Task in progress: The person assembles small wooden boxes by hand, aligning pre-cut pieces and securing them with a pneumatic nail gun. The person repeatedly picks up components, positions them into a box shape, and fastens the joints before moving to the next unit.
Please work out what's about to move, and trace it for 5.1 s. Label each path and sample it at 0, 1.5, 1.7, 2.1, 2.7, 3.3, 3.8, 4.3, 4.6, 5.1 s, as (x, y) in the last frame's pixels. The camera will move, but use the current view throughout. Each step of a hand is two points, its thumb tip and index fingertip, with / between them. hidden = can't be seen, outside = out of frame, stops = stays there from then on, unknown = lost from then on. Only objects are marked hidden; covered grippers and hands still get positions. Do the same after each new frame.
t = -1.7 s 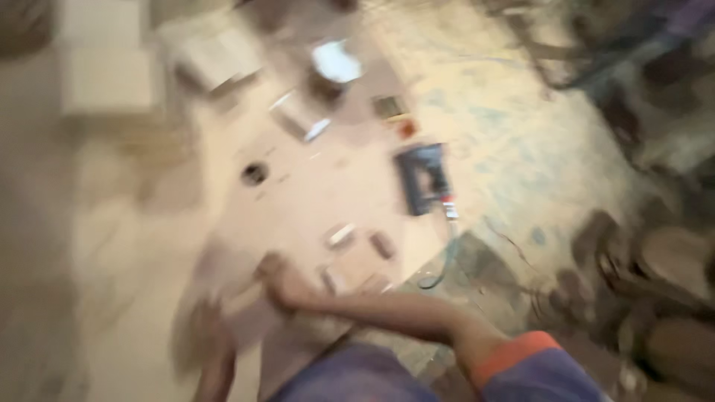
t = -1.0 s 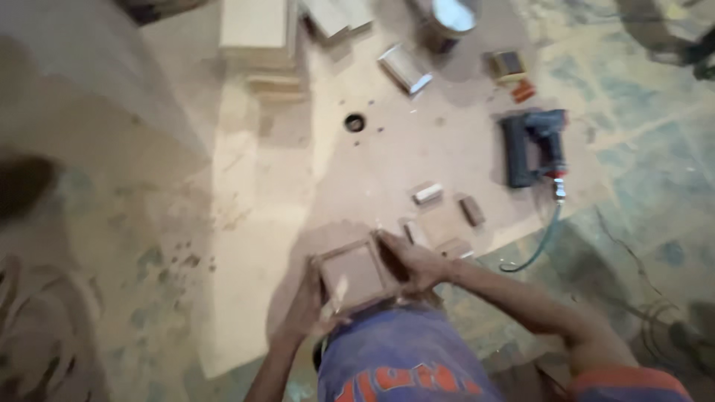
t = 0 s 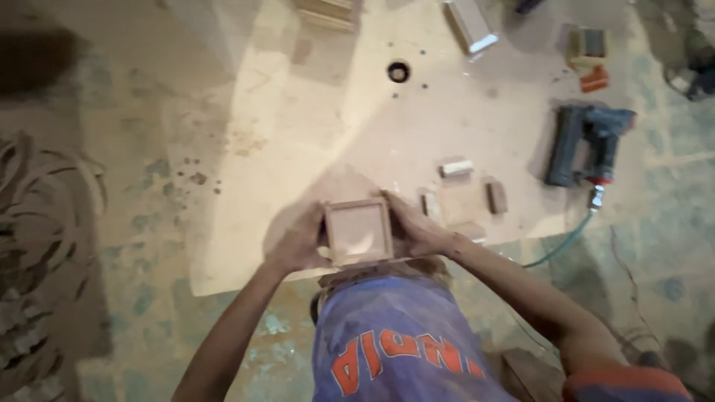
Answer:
small square wooden box: (359, 232) (462, 222) stops
pneumatic nail gun: (588, 143) (588, 143) (577, 157) (571, 167) (522, 214) (525, 210) (528, 214) (531, 214) (538, 201) (514, 144)
left hand: (337, 265)/(323, 199) (484, 227)/(441, 186) (495, 211)/(461, 185) (483, 205)/(460, 193) (487, 213)/(464, 196) (484, 215)/(463, 196) (480, 215)/(462, 195) (480, 215)/(461, 195) (484, 213)/(458, 193) (495, 225)/(469, 197)
right hand: (386, 258)/(381, 186) (567, 173)/(620, 146) (578, 172)/(611, 161) (573, 183)/(573, 180) (529, 227)/(519, 229) (531, 229)/(524, 225) (533, 237)/(525, 231) (535, 237)/(528, 233) (546, 220)/(534, 218) (522, 150)/(516, 152)

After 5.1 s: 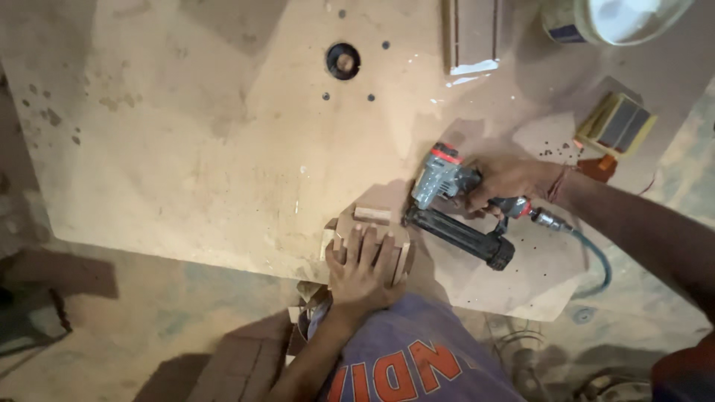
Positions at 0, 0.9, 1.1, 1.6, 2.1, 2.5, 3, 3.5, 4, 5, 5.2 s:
small square wooden box: (369, 255) (375, 255) (374, 253) (376, 255) (378, 252) (378, 256) (381, 256) (388, 257) (378, 257) stops
pneumatic nail gun: (458, 205) (456, 201) (460, 206) (467, 212) (472, 207) (444, 199) (406, 188) (407, 191) stops
left hand: (402, 272)/(388, 234) (406, 285)/(393, 240) (406, 281)/(394, 240) (406, 288)/(396, 239) (411, 279)/(397, 236) (364, 244)/(345, 218) (372, 250)/(353, 222) (377, 257)/(359, 227) (372, 254)/(362, 225) stops
right hand: (467, 212)/(461, 208) (472, 207)/(468, 199) (477, 214)/(473, 207) (486, 223)/(479, 218) (486, 220)/(497, 217) (455, 207)/(447, 206) (416, 189)/(430, 191) (419, 193)/(418, 193) (424, 199)/(421, 194) stops

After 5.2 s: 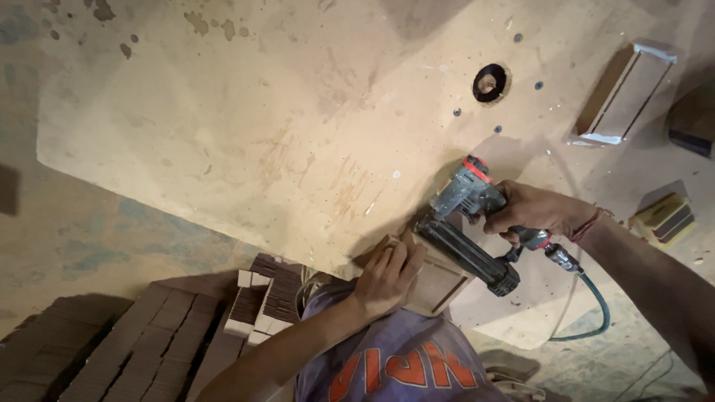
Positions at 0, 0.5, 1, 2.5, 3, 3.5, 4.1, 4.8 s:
pneumatic nail gun: (471, 222) (477, 229) (484, 237) (358, 242) (363, 246) (363, 252) (364, 260) (363, 265)
left hand: (415, 269)/(422, 243) (412, 268)/(433, 251) (412, 268)/(431, 251) (315, 206)/(347, 200) (324, 211)/(364, 208) (328, 215)/(365, 217) (332, 219)/(365, 224) (328, 223)/(358, 232)
right hand: (487, 232)/(479, 226) (493, 241)/(487, 234) (498, 253)/(488, 243) (308, 260)/(380, 236) (319, 249)/(372, 243) (315, 258)/(373, 251) (309, 271)/(370, 261) (305, 283)/(370, 263)

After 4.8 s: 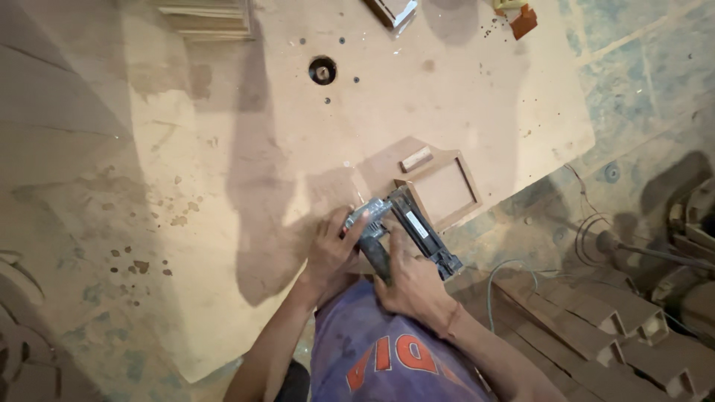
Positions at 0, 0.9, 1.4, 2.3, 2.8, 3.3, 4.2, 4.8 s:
small square wooden box: (440, 192) (431, 190) (443, 188) (435, 189) (432, 189) (430, 190) (424, 189) (423, 186)
pneumatic nail gun: (395, 228) (513, 203) (495, 201) (488, 201) (486, 200) (494, 199) (500, 201) (518, 186)
left hand: (354, 236)/(364, 214) (451, 207)/(459, 170) (452, 203)/(455, 184) (446, 209)/(450, 186) (444, 213)/(450, 187) (446, 204)/(452, 183) stops
right hand: (379, 278)/(397, 222) (523, 208)/(510, 204) (508, 211)/(491, 206) (501, 211)/(489, 204) (498, 211)/(488, 205) (507, 212)/(494, 205) (515, 215)/(501, 206) (527, 199)/(507, 200)

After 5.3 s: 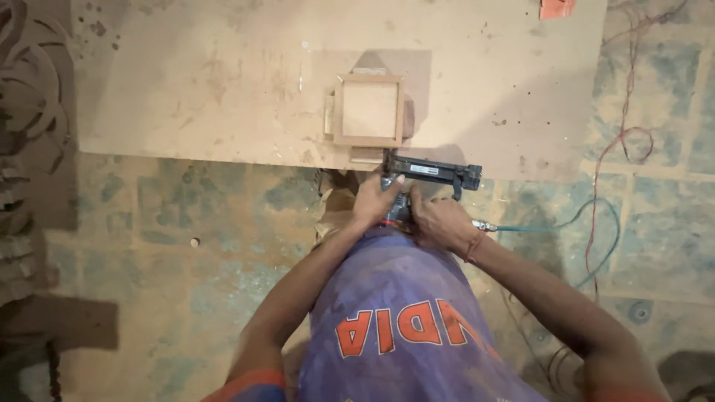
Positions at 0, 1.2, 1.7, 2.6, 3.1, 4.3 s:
small square wooden box: (369, 109) (369, 109) (369, 109) (369, 109) (376, 120) (378, 126)
pneumatic nail gun: (420, 190) (425, 190) (427, 190) (424, 187) (403, 224) (322, 197)
left hand: (404, 177)/(394, 171) (407, 179)/(395, 180) (408, 179)/(393, 177) (338, 156)/(340, 135) (328, 146)/(373, 145) (333, 143)/(361, 158)
right hand: (404, 223)/(420, 184) (411, 229)/(423, 193) (406, 229)/(423, 189) (432, 213)/(453, 180) (402, 233)/(402, 238) (315, 204)/(318, 199)

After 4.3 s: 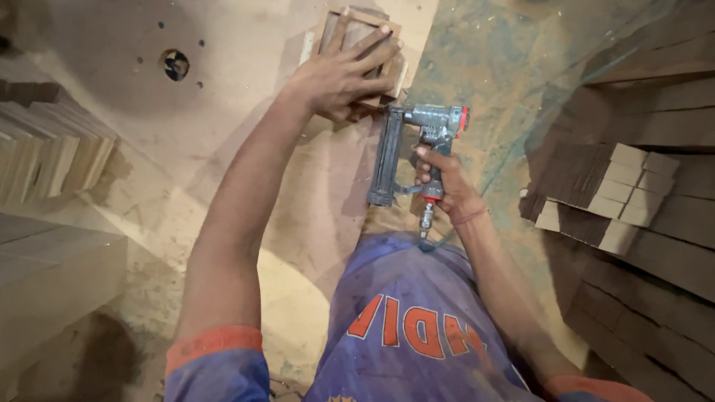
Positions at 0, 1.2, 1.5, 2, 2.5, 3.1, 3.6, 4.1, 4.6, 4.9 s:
pneumatic nail gun: (416, 143) (416, 145) (416, 143) (418, 143) (423, 140) (394, 157) stops
left hand: (359, 116)/(385, 86) (353, 118)/(383, 86) (354, 116)/(389, 85) (352, 116)/(383, 87) (360, 110)/(386, 84) (371, 159)/(348, 150) (363, 153)/(351, 146) stops
right hand: (422, 151)/(415, 149) (420, 160)/(417, 153) (419, 159)/(415, 151) (420, 162)/(418, 153) (426, 158)/(425, 151) (378, 209)/(388, 152) (379, 201)/(383, 145) (375, 201)/(384, 147) (380, 205)/(387, 154) (376, 207)/(387, 154)

